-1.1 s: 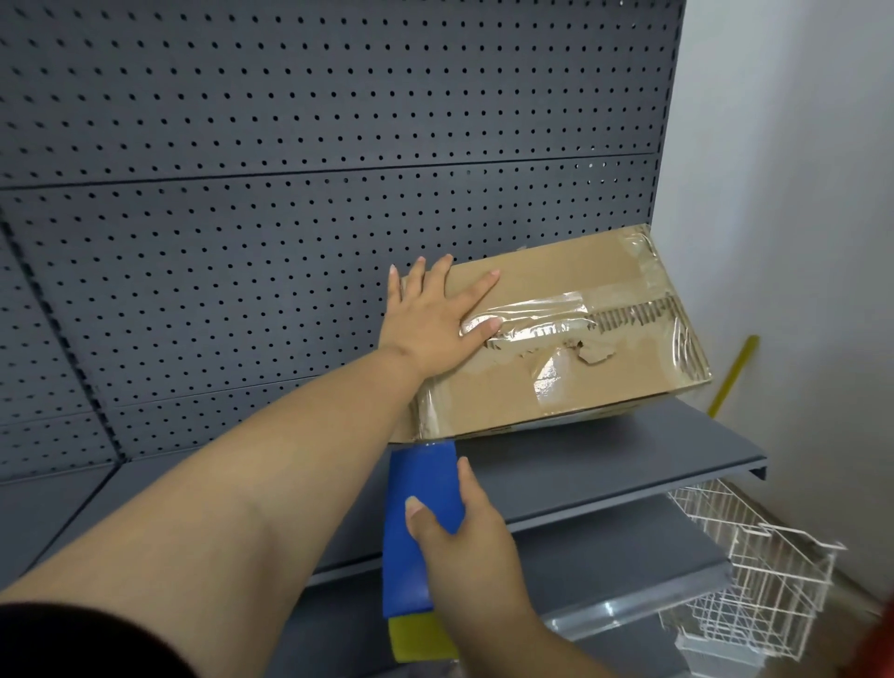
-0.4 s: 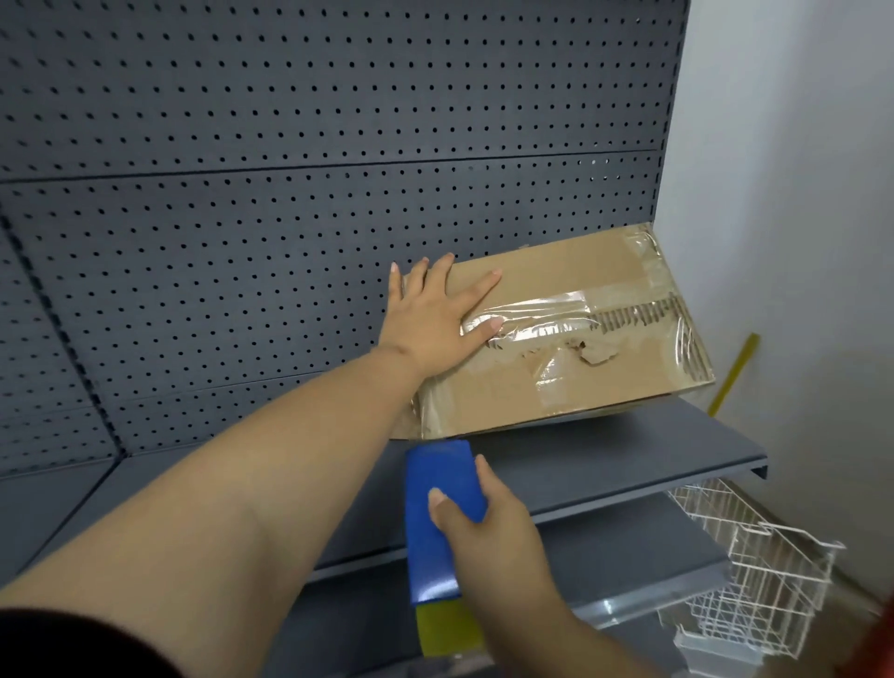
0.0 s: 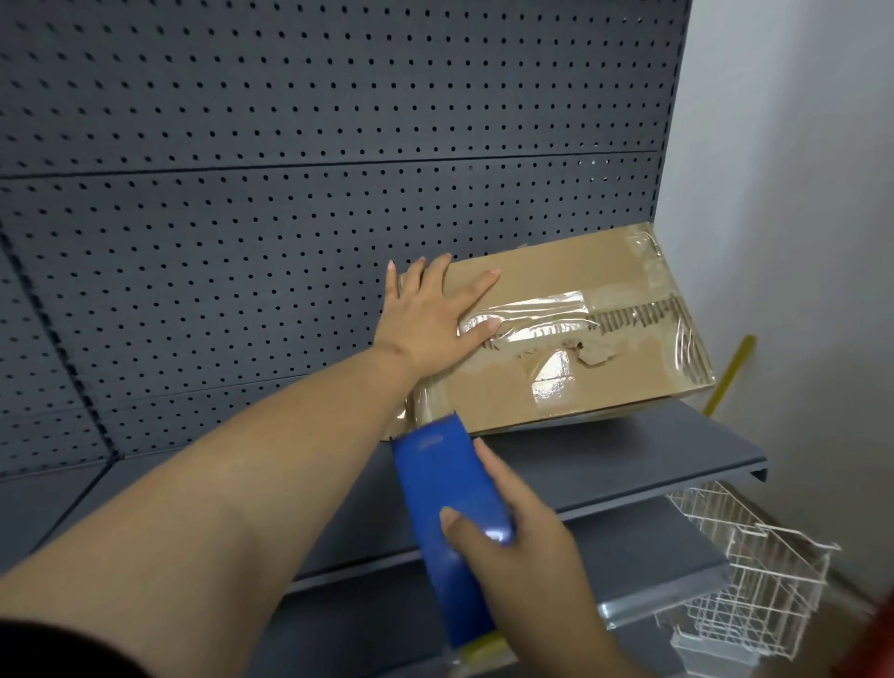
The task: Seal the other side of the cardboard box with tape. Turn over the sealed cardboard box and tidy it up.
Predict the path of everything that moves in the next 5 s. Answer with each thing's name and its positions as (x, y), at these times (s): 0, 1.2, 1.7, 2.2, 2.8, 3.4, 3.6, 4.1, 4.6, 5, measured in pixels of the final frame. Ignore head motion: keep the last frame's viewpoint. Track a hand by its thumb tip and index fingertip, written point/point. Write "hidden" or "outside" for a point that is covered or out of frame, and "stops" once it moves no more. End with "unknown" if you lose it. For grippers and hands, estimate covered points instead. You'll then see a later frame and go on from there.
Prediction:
brown cardboard box: (546, 335) (487, 429) (346, 451) (309, 460) (333, 441) (367, 434) (364, 433) (324, 463) (323, 464) (330, 459)
blue and yellow tape dispenser: (454, 528) (567, 316) (495, 279) (510, 327) (547, 411) (559, 402) stops
left hand: (499, 313)/(495, 262) (442, 470)/(423, 372) (320, 491)/(306, 373) (410, 416)/(407, 343) (424, 379)/(422, 342) (311, 378)/(311, 355) (222, 420)/(198, 377) (172, 453)/(114, 422) (167, 514)/(116, 474) (197, 525)/(161, 494)
right hand: (450, 505)/(469, 427) (558, 284)/(595, 218) (485, 254)/(516, 184) (492, 323)/(508, 268) (530, 426)/(523, 373) (502, 273)/(513, 253) (435, 271)/(446, 256) (381, 363)/(404, 360) stops

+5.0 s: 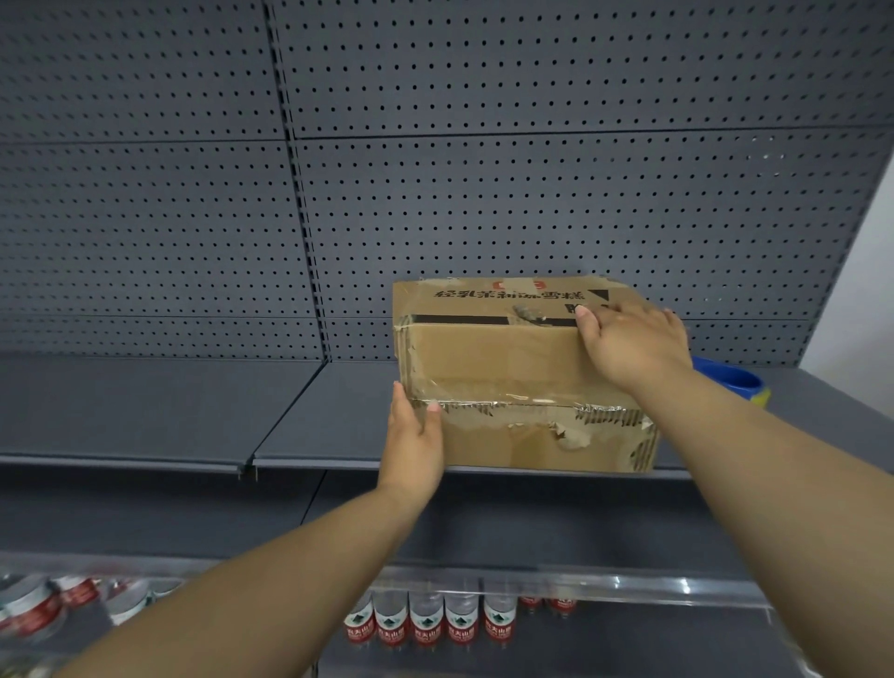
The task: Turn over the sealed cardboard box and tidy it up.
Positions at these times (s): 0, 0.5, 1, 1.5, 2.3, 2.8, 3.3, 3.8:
brown cardboard box: (527, 375) (526, 379) (525, 377) (526, 374) (538, 370) (514, 259) (492, 351) (503, 344)
left hand: (432, 398)/(401, 376) (414, 403)/(399, 375) (418, 395)/(392, 372) (383, 305)/(394, 334) (433, 302)/(437, 329) (393, 314)/(386, 268) (397, 421)/(382, 365) (409, 363)/(385, 330)
right hand: (584, 303)/(590, 312) (582, 306)/(586, 315) (582, 307)/(585, 315) (658, 279)/(668, 275) (632, 296)/(637, 326) (625, 329)/(630, 294) (583, 419)/(605, 380) (592, 357)/(619, 317)

